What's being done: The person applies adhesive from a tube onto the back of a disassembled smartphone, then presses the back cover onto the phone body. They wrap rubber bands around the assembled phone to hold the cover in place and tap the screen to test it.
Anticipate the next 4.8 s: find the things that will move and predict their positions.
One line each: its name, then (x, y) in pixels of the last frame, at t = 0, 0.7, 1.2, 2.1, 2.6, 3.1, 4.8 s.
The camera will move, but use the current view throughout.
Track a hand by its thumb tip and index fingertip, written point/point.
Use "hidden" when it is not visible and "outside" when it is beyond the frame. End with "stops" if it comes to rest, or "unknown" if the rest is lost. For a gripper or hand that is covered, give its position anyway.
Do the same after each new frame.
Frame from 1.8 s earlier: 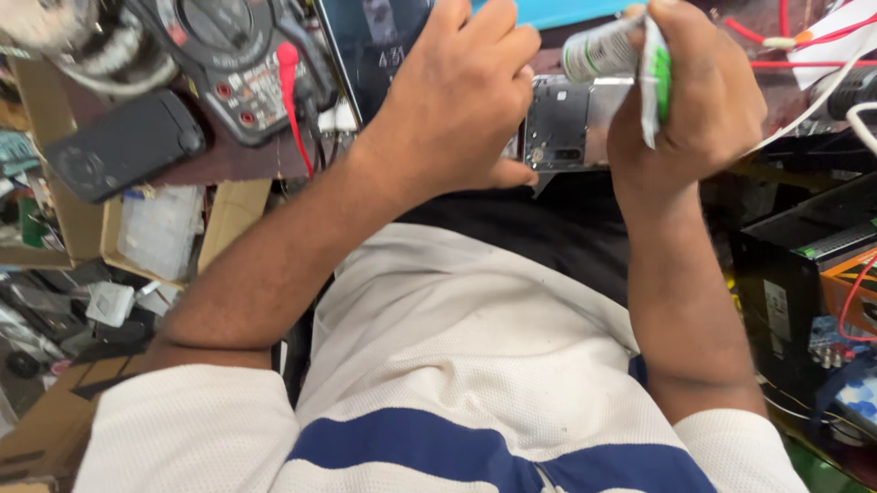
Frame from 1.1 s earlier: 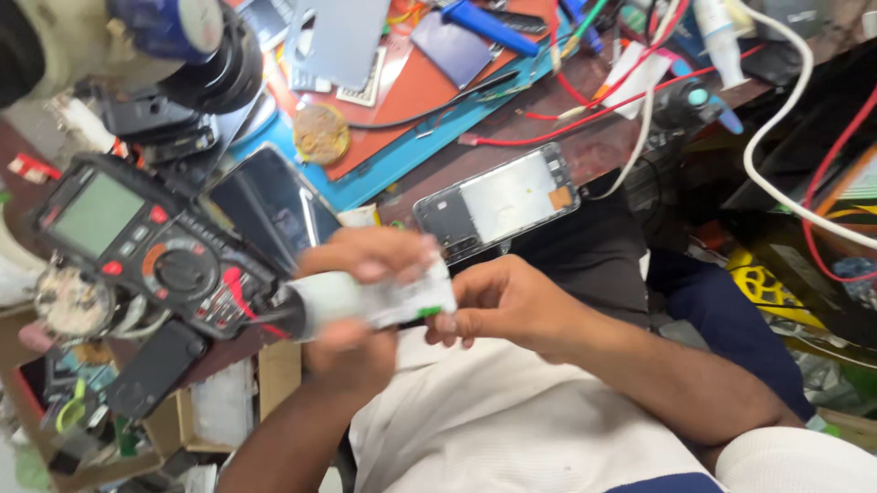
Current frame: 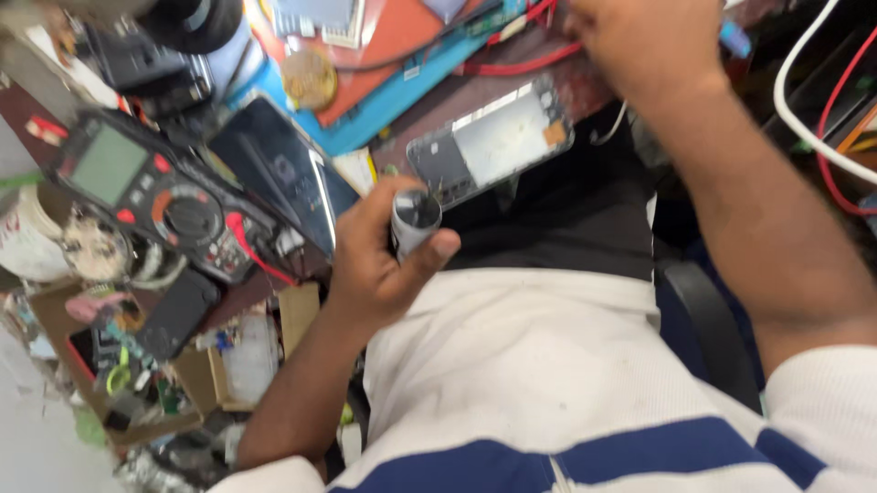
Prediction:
white and green glue tube: (414, 226) (440, 218) (434, 216) (470, 228) (481, 239) (481, 237) hidden
small orange needle cap: hidden hidden hidden (585, 202) (600, 222) (597, 217) hidden
left hand: (458, 236)/(428, 205) (484, 238)/(453, 206) (480, 234)/(450, 203) (506, 233)/(459, 200) (511, 243)/(474, 205) (513, 239)/(473, 207) (348, 35)/(358, 26)
right hand: (573, 35)/(588, 15) (533, 33)/(550, 27) (581, 61)/(564, 19) (581, 210)/(581, 196) (592, 235)/(597, 227) (583, 231)/(591, 220) (594, 148)/(608, 110)

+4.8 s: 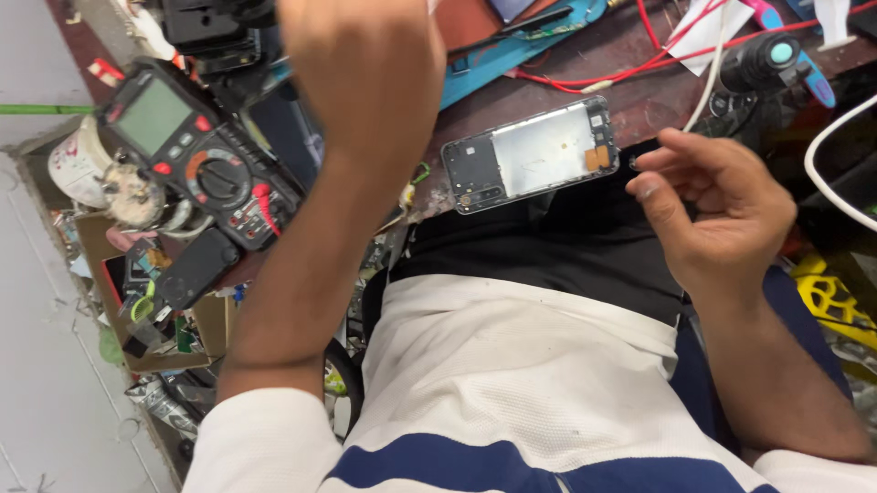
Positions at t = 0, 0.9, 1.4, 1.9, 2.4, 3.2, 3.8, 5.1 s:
smartphone body: (529, 155) (529, 155) (515, 156) (514, 152) (520, 155) (517, 158) (507, 171) (544, 243)
pale blue phone back cover: hidden (528, 176) (524, 158) (524, 156) (528, 156) (525, 158) (518, 173) (548, 247)
left hand: (401, 25)/(412, 17) (508, 231)/(493, 142) (503, 215)/(493, 118) (505, 220)/(496, 124) (500, 223)/(494, 121) (473, 213)/(469, 167) (475, 199)/(465, 166) (586, 297)/(563, 264)
right hand: (637, 180)/(660, 143) (586, 218)/(565, 170) (584, 198)/(560, 143) (592, 196)/(559, 149) (584, 195)/(553, 151) (563, 191)/(547, 151) (601, 163)/(588, 160) (596, 262)/(598, 259)

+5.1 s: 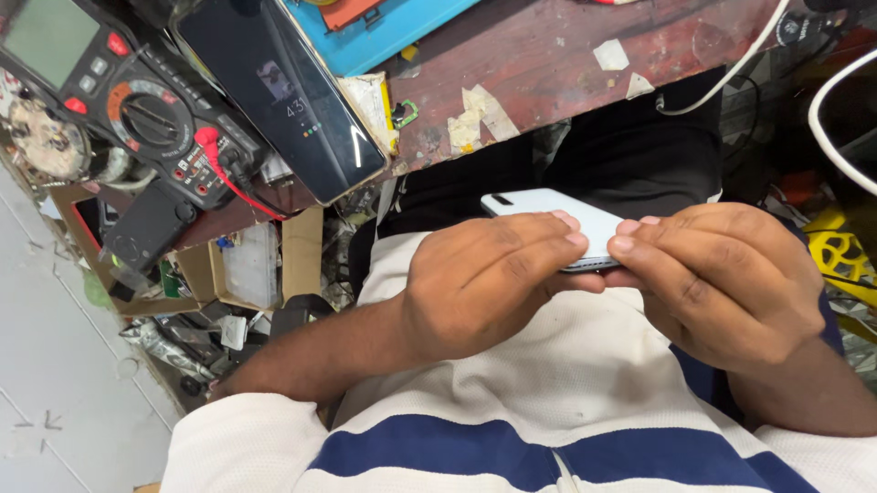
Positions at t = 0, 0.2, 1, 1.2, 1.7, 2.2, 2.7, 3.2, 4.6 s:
smartphone body: (565, 227) (561, 235) (550, 140) (546, 134) (542, 129) (547, 142) (549, 117) (513, 157) (389, 283)
pale blue phone back cover: (565, 223) (561, 231) (550, 135) (546, 129) (542, 124) (547, 139) (549, 117) (513, 157) (387, 283)
left hand: (603, 280)/(580, 242) (583, 277)/(556, 242) (549, 203)/(521, 171) (538, 195)/(502, 169) (536, 176)/(513, 155) (550, 218)/(549, 186) (568, 269)/(550, 251) (437, 110)/(462, 97) (383, 137)/(394, 112)
right hand: (617, 235)/(621, 233) (587, 277)/(624, 244) (599, 173)/(618, 167) (582, 186)/(638, 160) (584, 189)/(636, 143) (582, 178)/(620, 149) (605, 175)/(581, 156) (559, 197)/(550, 155) outside

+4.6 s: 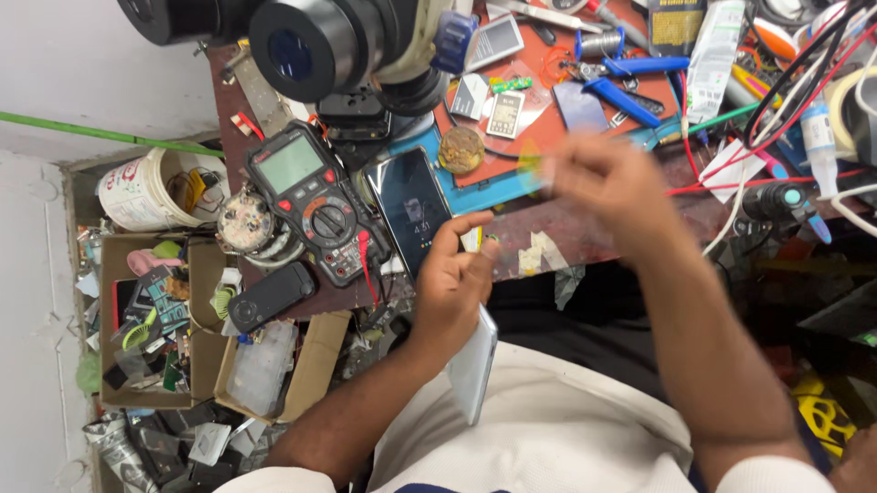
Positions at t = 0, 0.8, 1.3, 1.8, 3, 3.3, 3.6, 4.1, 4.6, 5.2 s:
smartphone body: (473, 359) (509, 364) (555, 342) (531, 332) (526, 356) (526, 354) (522, 365) (512, 349) (547, 352) (555, 385)
pale blue phone back cover: (471, 359) (506, 364) (555, 342) hidden (526, 356) (526, 354) (518, 364) hidden hidden hidden
yellow rubber band: (532, 171) (638, 269) (622, 329) (565, 319) (559, 362) (567, 352) (529, 358) (554, 376) (522, 379) (555, 374)
left hand: (490, 252)/(493, 239) (497, 274)/(506, 282) (574, 331)/(551, 300) (555, 343)/(566, 300) (544, 365)/(547, 295) (506, 336)/(546, 309) (524, 312)/(524, 302) (535, 350)/(524, 270) (525, 354)/(583, 283) (568, 394)/(594, 356)
right hand: (551, 174)/(551, 177) (628, 291)/(609, 283) (591, 393)/(617, 313) (572, 382)/(604, 351) (573, 445)/(600, 400) (616, 443)/(636, 369) (541, 451)/(537, 376) (575, 447)/(599, 362) (570, 433)/(565, 422) (609, 221)/(616, 222)

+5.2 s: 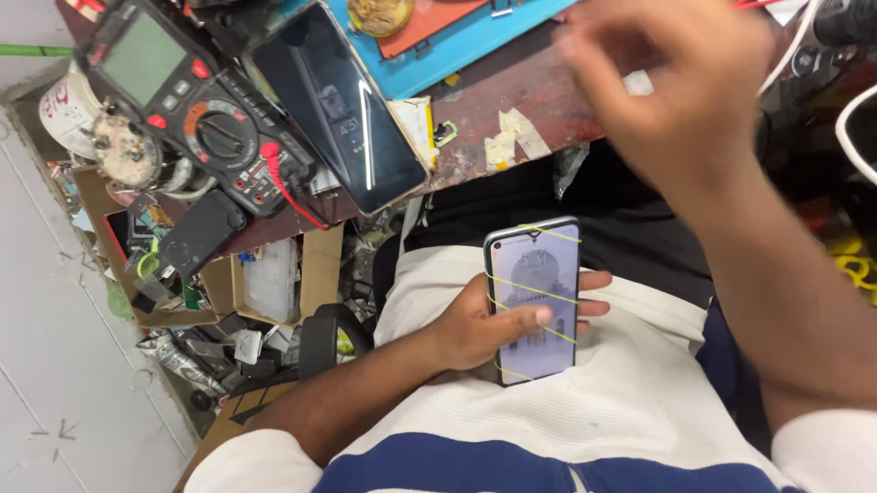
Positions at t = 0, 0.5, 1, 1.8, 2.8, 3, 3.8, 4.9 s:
smartphone body: (534, 301) (496, 262) (503, 254) (551, 251) (581, 257) (581, 258) (595, 260) (560, 259)
yellow rubber band: (534, 289) (493, 246) (508, 231) (557, 231) (588, 241) (585, 240) (597, 251) (568, 257)
orange rubber band: hidden hidden hidden (660, 221) (706, 217) (705, 217) (676, 235) (628, 247)
left hand: (547, 313)/(583, 261) (495, 309)/(518, 227) (493, 258)/(533, 199) (542, 270)/(572, 195) (566, 268)/(599, 202) (563, 260)/(600, 204) (587, 297)/(620, 230) (531, 266)/(601, 238)

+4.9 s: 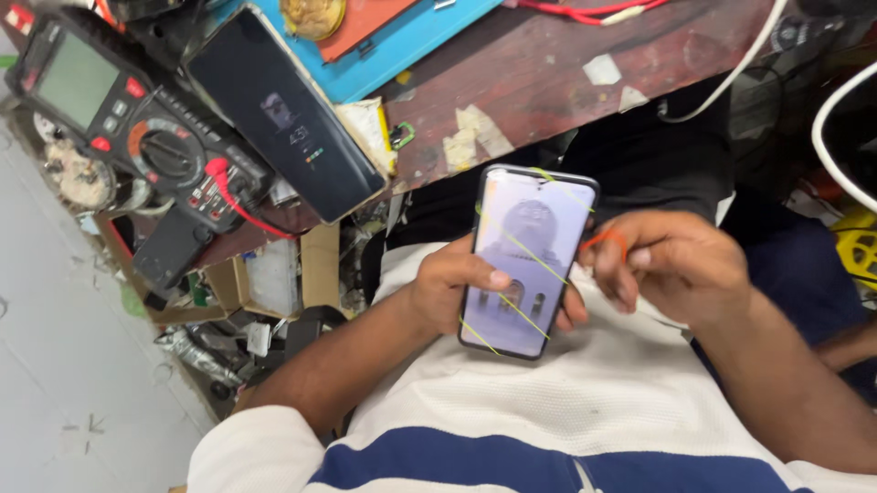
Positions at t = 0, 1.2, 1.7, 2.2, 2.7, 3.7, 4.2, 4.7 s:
smartphone body: (526, 263) (540, 166) (549, 241) (552, 235) (549, 256) (562, 216) (511, 254) (555, 314)
pale blue phone back cover: hidden hidden (549, 241) (552, 235) (549, 256) (562, 216) hidden hidden
yellow rubber band: (534, 260) (540, 159) (556, 211) (546, 217) (551, 240) (552, 223) (508, 265) (540, 324)
orange rubber band: (606, 242) (608, 229) (644, 228) (624, 234) (594, 242) (651, 267) (637, 296) (627, 318)
left hand: (493, 274)/(573, 237) (623, 271)/(470, 138) (492, 330)/(572, 280) (535, 277)/(582, 246) (533, 323)/(565, 253) (548, 295)/(541, 179) (488, 358)/(564, 253) (472, 370)/(563, 346)
right hand: (653, 257)/(620, 259) (558, 248)/(603, 201) (685, 194)/(798, 110) (693, 192)/(715, 139) (607, 239)/(652, 139) (718, 231)/(753, 195) (726, 240)/(783, 225) (676, 246)/(770, 269)

